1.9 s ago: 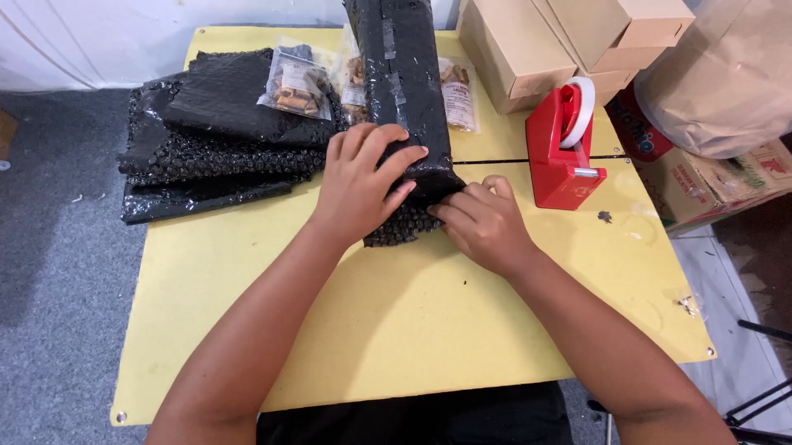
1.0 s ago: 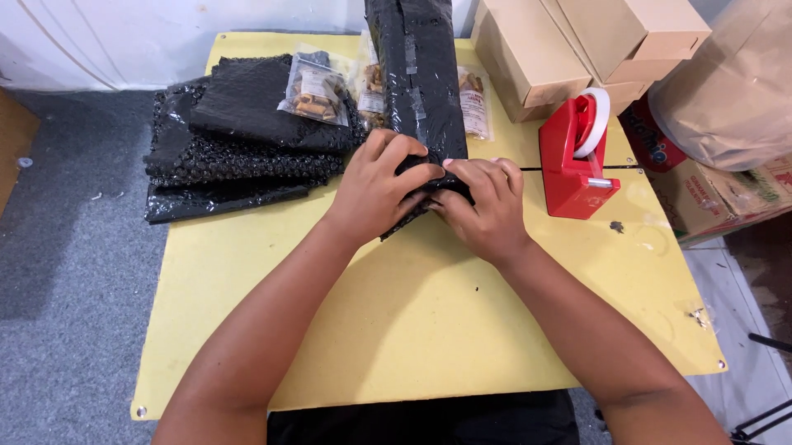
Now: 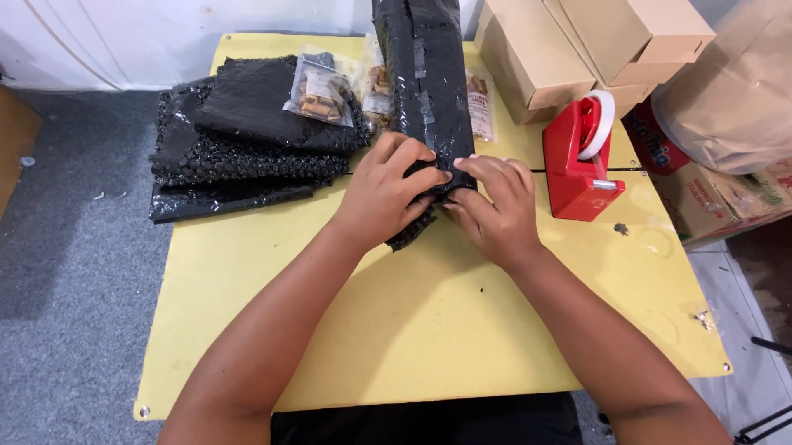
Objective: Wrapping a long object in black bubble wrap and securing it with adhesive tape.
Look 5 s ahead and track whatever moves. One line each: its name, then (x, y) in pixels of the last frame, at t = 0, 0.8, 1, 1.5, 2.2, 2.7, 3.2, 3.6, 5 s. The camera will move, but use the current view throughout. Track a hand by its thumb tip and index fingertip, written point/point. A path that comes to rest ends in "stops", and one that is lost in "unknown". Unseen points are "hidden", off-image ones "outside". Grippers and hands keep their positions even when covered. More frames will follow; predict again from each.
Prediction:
left hand: (435, 190)/(437, 182) (443, 244)/(442, 178) (415, 205)/(440, 178) (417, 205)/(436, 192) (428, 210)/(434, 200) (431, 214)/(433, 198) (429, 204)/(425, 200) (447, 204)/(441, 169) (437, 187)/(438, 179)
right hand: (444, 197)/(455, 196) (446, 191)/(455, 183) (449, 191)/(454, 183) (450, 197)/(454, 198) (448, 199)/(448, 200) (449, 202)/(451, 201) (447, 186)/(454, 181) (449, 184)/(454, 181) (462, 189)/(460, 176)

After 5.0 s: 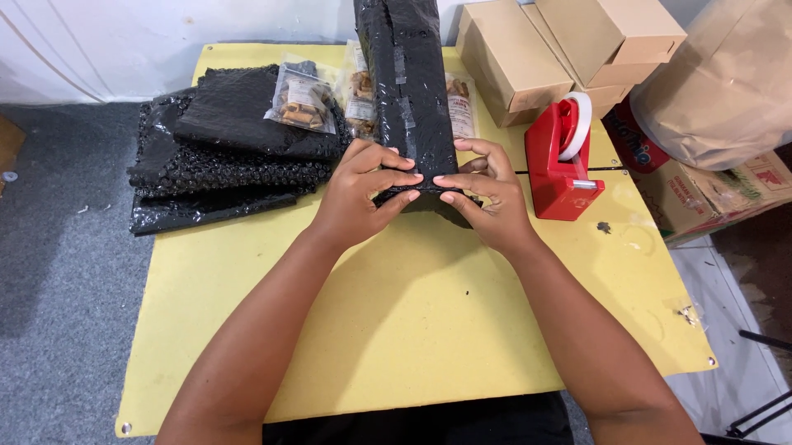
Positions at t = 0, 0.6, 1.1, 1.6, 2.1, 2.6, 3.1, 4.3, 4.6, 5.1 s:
strip of clear adhesive tape: hidden hidden (580, 167) (581, 163) (588, 165) (591, 176) (591, 191) (446, 128) (430, 111) (439, 114)
left hand: (417, 189)/(417, 181) (417, 190)/(418, 181) (417, 191)/(421, 179) (421, 200)/(426, 177) (535, 240)/(547, 201) (574, 265)/(570, 205) (566, 265)/(567, 204) (426, 129)/(427, 113) (423, 116)/(425, 99) (434, 115)/(438, 109)
right hand: (442, 191)/(439, 177) (490, 182)/(488, 160) (592, 169)/(578, 175) (581, 175)/(581, 183) (588, 176)/(584, 180) (593, 195)/(592, 195) (591, 211)/(593, 212) (466, 162)/(459, 133) (442, 141)/(431, 118) (447, 136)/(436, 124)

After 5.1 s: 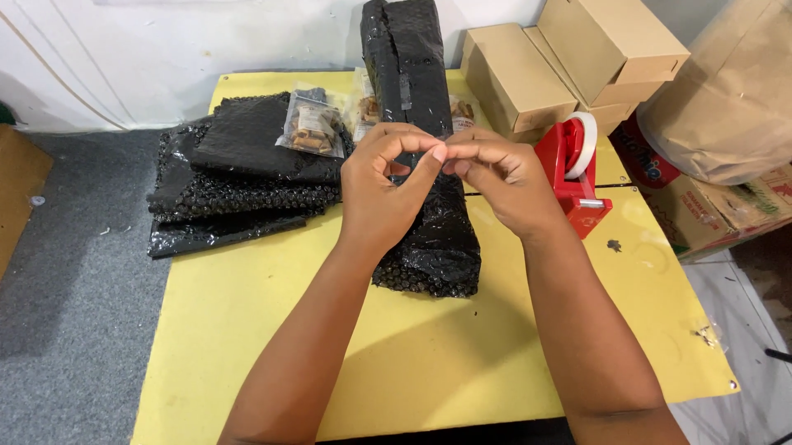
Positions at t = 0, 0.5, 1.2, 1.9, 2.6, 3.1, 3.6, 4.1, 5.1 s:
strip of clear adhesive tape: (443, 146) (445, 178) (466, 160) (450, 165) (446, 164) (440, 159) (450, 166) (446, 167) (459, 185)
left hand: (438, 148)/(442, 142) (438, 185)/(438, 185) (440, 181)/(449, 174) (440, 178)/(448, 163) (441, 184)/(443, 166) (438, 181)/(442, 168) (440, 183)/(445, 174) (441, 182)/(448, 171) (453, 191)/(455, 191)
right hand: (452, 165)/(440, 155) (450, 179)/(448, 168) (475, 157)/(477, 155) (461, 171)/(461, 168) (452, 174)/(458, 169) (450, 175)/(456, 170) (458, 176)/(473, 160) (449, 179)/(451, 176) (464, 178)/(466, 176)

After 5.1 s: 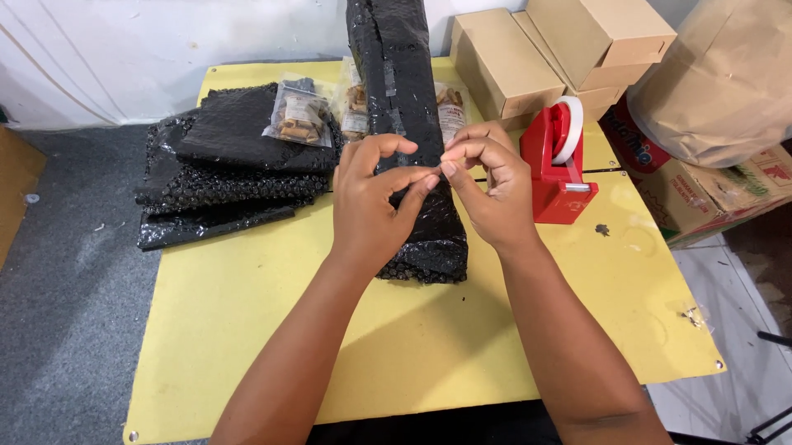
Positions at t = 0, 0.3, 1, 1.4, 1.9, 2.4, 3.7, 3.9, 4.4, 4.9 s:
strip of clear adhesive tape: (438, 168) (396, 131) (410, 147) (407, 149) (408, 151) stops
left hand: (432, 174)/(434, 174) (398, 162)/(397, 131) (410, 207)/(407, 147) (408, 207)/(404, 150) (406, 208)/(404, 152) stops
right hand: (444, 160)/(446, 158) (423, 193)/(423, 193) (407, 268)/(409, 261) (406, 273)/(411, 254) (408, 286)/(406, 247) (416, 290)/(416, 261) (408, 202)/(410, 205) (408, 204)/(410, 205) (409, 264)/(413, 226) (425, 207)/(421, 208)

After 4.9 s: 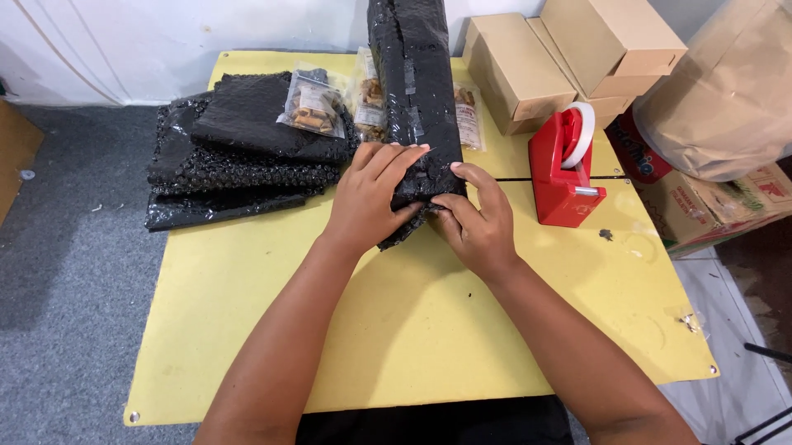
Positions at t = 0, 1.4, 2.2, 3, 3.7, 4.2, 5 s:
strip of clear adhesive tape: (427, 148) (421, 147) (442, 162) (441, 159) (425, 130) (427, 133) (456, 176)
left hand: (417, 199)/(425, 149) (408, 202)/(423, 149) (433, 202)/(440, 164) (430, 197)/(438, 159) (427, 196)/(420, 131) (428, 198)/(424, 131) (432, 195)/(433, 189)
right hand: (442, 200)/(438, 201) (441, 191)/(451, 179) (442, 195)/(448, 182) (454, 170)/(459, 150) (481, 167)/(480, 172) (445, 196)/(450, 186) (450, 192)/(464, 184)

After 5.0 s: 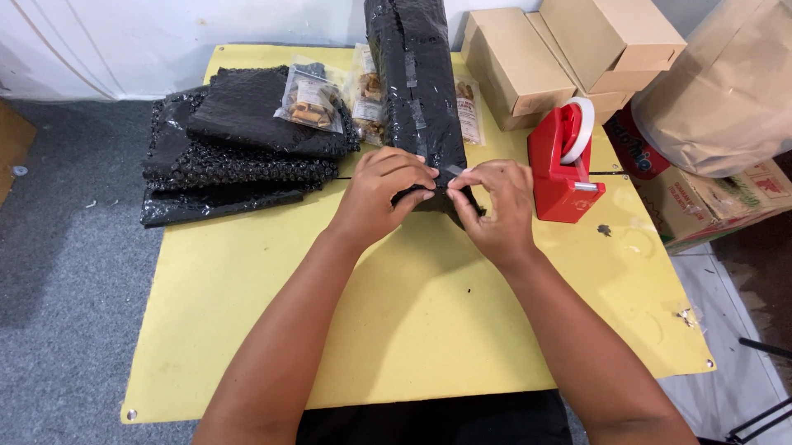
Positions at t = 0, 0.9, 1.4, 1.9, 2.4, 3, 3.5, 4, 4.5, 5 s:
strip of clear adhesive tape: (455, 171) hidden hidden hidden hidden (428, 189) (431, 185) (432, 181) (436, 182) (439, 180)
left hand: (431, 190)/(433, 184) (432, 189)/(429, 187) (431, 189)/(428, 188) (432, 192)/(427, 188) (434, 191)/(426, 188) (433, 191)/(431, 189) (428, 194)/(423, 168) (428, 193)/(423, 168) (433, 191)/(436, 157) (434, 194)/(437, 155)
right hand: (450, 186)/(463, 178) (436, 199)/(444, 204) (433, 198)/(444, 199) (431, 192)/(441, 198) (434, 191)/(443, 197) (442, 188)/(443, 189) (444, 188)/(449, 183) (437, 177)/(454, 140) (440, 172)/(452, 141) (444, 173)/(463, 127)

